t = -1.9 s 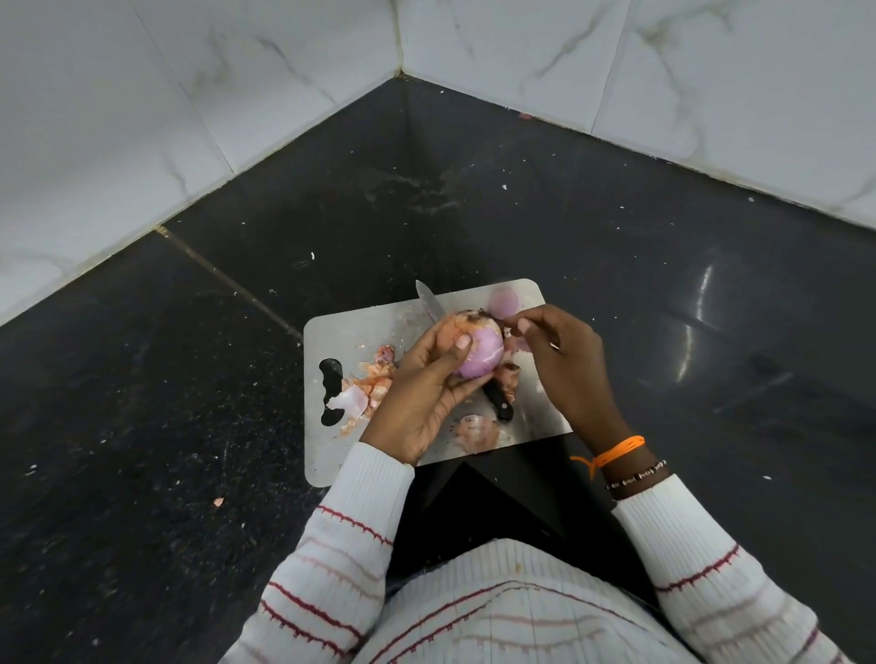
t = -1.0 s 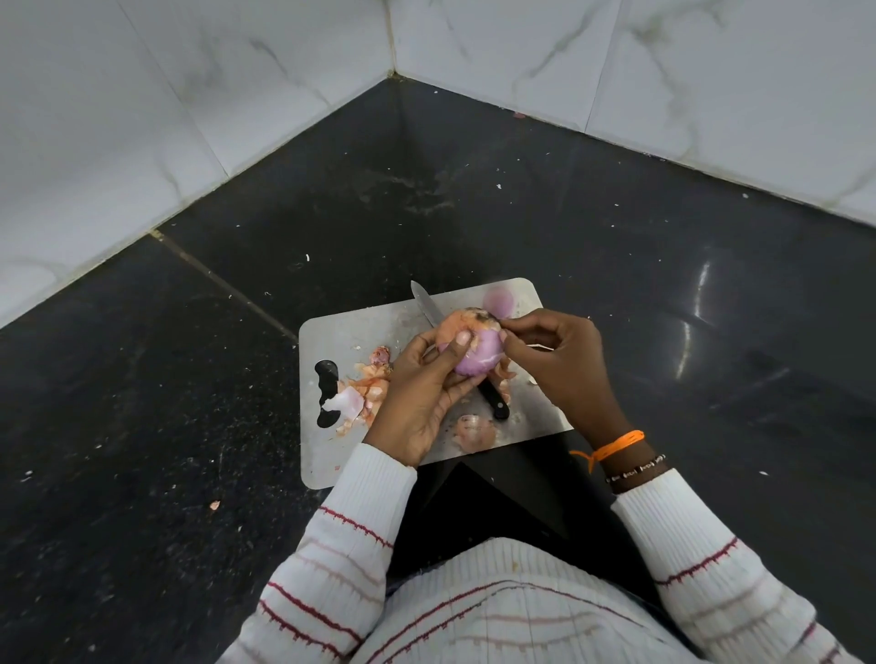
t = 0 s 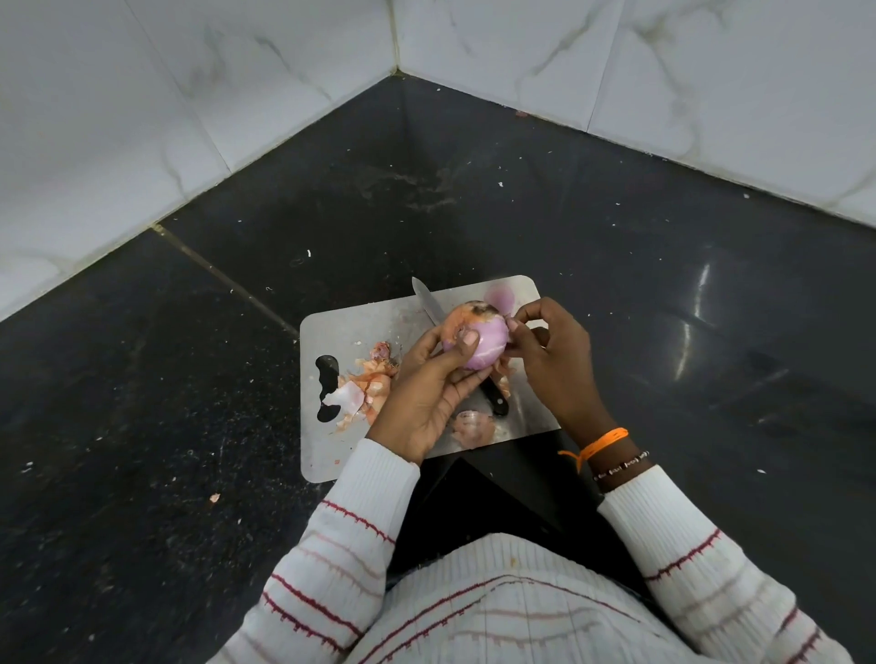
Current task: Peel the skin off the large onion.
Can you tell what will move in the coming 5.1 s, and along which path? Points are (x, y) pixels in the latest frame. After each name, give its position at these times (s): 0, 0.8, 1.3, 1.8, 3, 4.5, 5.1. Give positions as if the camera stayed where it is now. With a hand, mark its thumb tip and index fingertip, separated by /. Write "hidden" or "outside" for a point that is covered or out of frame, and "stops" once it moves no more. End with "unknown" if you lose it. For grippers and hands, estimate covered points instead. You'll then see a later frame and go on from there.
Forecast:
left hand: (476, 335)/(476, 320) (484, 335)/(456, 310) (484, 339)/(455, 311) (485, 335)/(454, 323) (463, 339)/(455, 325) (467, 332)/(474, 326) (475, 332)/(467, 310)
right hand: (510, 322)/(509, 325) (506, 319)/(504, 300) (493, 337)/(495, 317) (494, 334)/(490, 317) (515, 317)/(503, 312) (526, 326)/(527, 337) (499, 333)/(500, 316)

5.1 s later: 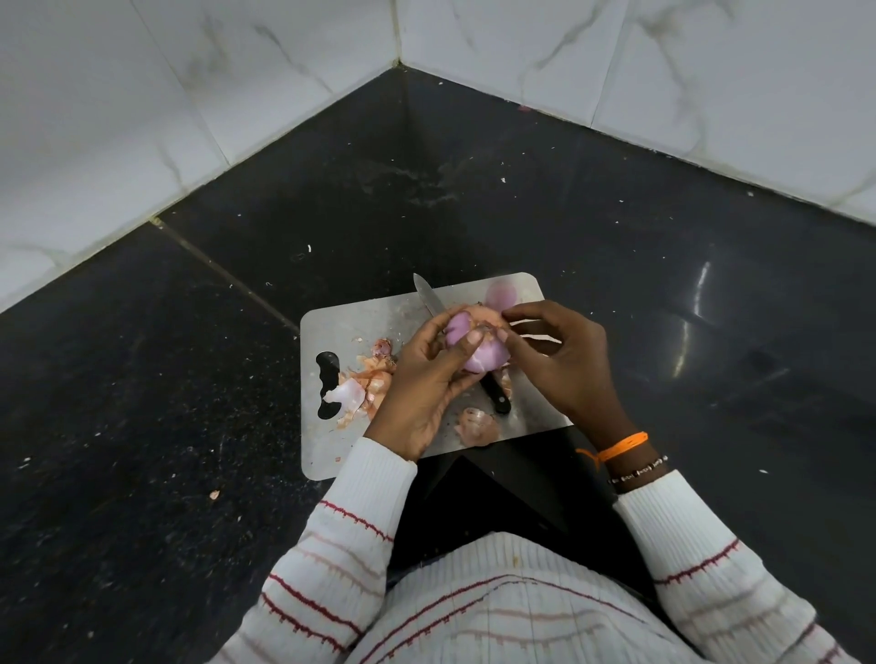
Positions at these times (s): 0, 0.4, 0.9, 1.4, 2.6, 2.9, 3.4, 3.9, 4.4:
left hand: (478, 330)/(470, 308) (482, 333)/(476, 310) (469, 329)/(470, 318) (475, 332)/(475, 317) (480, 349)/(476, 307) (466, 332)/(471, 311) (472, 332)/(468, 310) (478, 338)/(472, 315) (476, 328)/(478, 315)
right hand: (502, 331)/(503, 313) (503, 341)/(503, 319) (508, 330)/(503, 327) (510, 337)/(507, 337) (531, 317)/(510, 318) (489, 340)/(493, 298) (506, 333)/(501, 317) (508, 337)/(503, 329) (509, 339)/(504, 329)

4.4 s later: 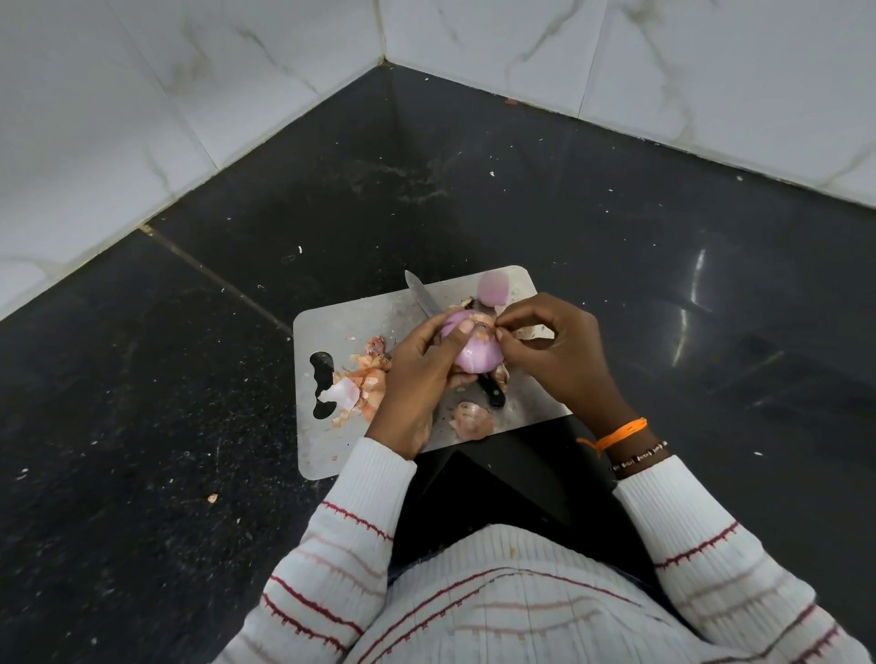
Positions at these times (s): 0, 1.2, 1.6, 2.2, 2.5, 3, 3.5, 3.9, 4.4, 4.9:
left hand: (467, 322)/(469, 309) (454, 320)/(462, 313) (461, 323)/(467, 314) (488, 351)/(478, 322) (479, 347)/(478, 310) (472, 338)/(461, 311) (473, 338)/(456, 310) (475, 339)/(459, 315) (459, 328)/(462, 317) (461, 326)/(461, 315)
right hand: (500, 332)/(495, 322) (489, 334)/(487, 327) (494, 338)/(495, 336) (510, 320)/(512, 322) (520, 336)/(524, 341) (508, 318)/(509, 337) (488, 332)/(494, 317) (503, 330)/(496, 323) (510, 312)/(508, 337) (503, 312)/(497, 323)

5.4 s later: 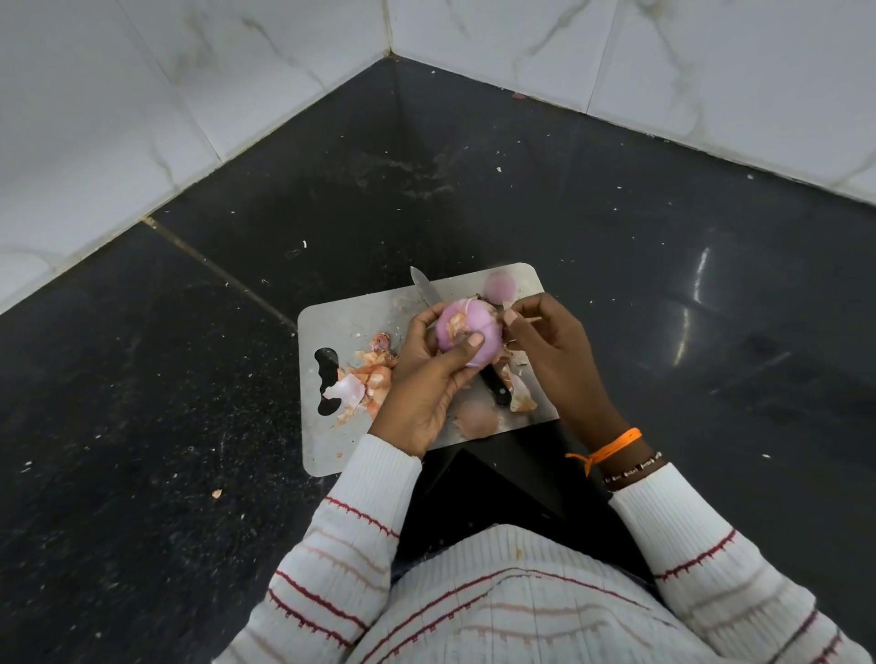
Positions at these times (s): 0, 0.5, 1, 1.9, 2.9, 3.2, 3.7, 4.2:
large red onion: (469, 331) (471, 336) (464, 332) (493, 337) (498, 346) stops
left hand: (479, 338)/(462, 304) (486, 338)/(465, 308) (471, 329)/(462, 302) (464, 319)/(473, 304) (464, 325)/(474, 317) (479, 326)/(481, 315) (477, 327)/(479, 320) (440, 325)/(453, 328)
right hand: (508, 315)/(502, 323) (501, 329)/(502, 319) (512, 314)/(500, 338) (512, 311)/(488, 308) (512, 317)/(486, 315) (516, 313)/(489, 320) (517, 313)/(487, 318) (516, 311)/(482, 316)

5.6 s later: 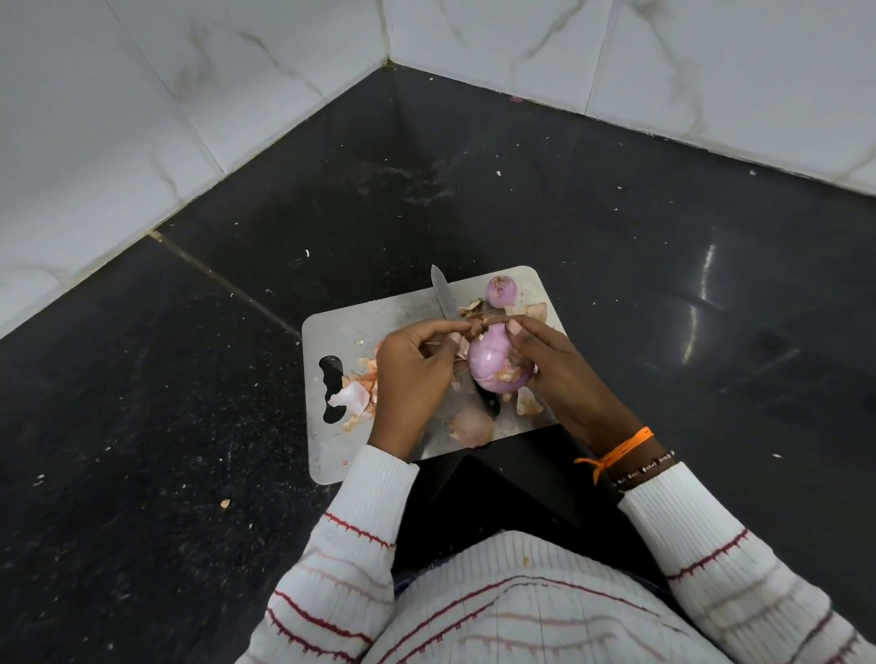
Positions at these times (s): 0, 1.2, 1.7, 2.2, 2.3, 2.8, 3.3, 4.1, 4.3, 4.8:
large red onion: (500, 359) (505, 356) (506, 356) (503, 359) (502, 360) (501, 365) (502, 366) (527, 341) (522, 344) (512, 350)
left hand: (454, 333)/(471, 320) (491, 336)/(491, 328) (448, 332)/(457, 337) (482, 335)/(488, 330) (484, 337)/(488, 332) (474, 343)/(485, 339) (478, 347)/(485, 343) (452, 342)/(464, 325) (484, 322)/(480, 301) (472, 331)/(483, 323)
right hand: (507, 324)/(484, 325) (518, 323)/(491, 322) (521, 318)/(489, 317) (510, 330)/(482, 326) (512, 333)/(481, 329) (505, 337)/(481, 333) (506, 337)/(478, 335) (537, 305)/(507, 305) (535, 306)/(496, 307) (525, 313)/(487, 316)

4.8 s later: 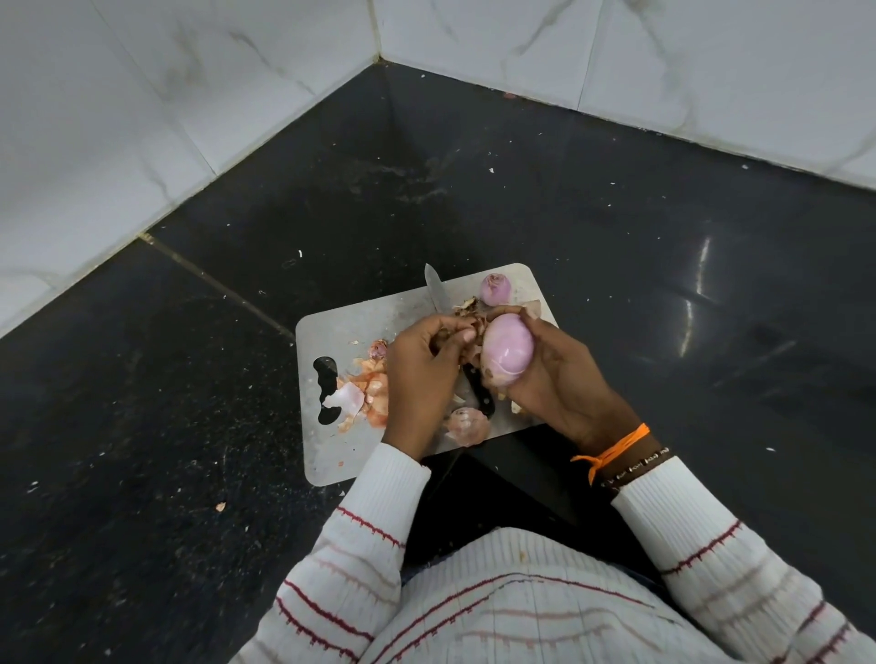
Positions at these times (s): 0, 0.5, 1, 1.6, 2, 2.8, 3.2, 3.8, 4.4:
large red onion: (506, 349) (509, 337) (502, 339) (497, 336) (494, 338) (496, 340) (495, 344) (487, 355) (500, 336)
left hand: (466, 330)/(477, 322) (459, 330)/(474, 306) (480, 329)/(480, 317) (480, 327)/(476, 309) (480, 331)/(473, 314) (482, 335)/(473, 326) (468, 334)/(469, 331) (430, 324)/(434, 320) (496, 335)/(478, 325)
right hand: (518, 312)/(480, 315) (527, 307)/(489, 308) (514, 311)/(483, 310) (518, 309)/(481, 307) (509, 311)/(483, 310) (515, 312)/(479, 311) (501, 320)/(481, 313) (506, 325)/(470, 318) (517, 311)/(488, 309)

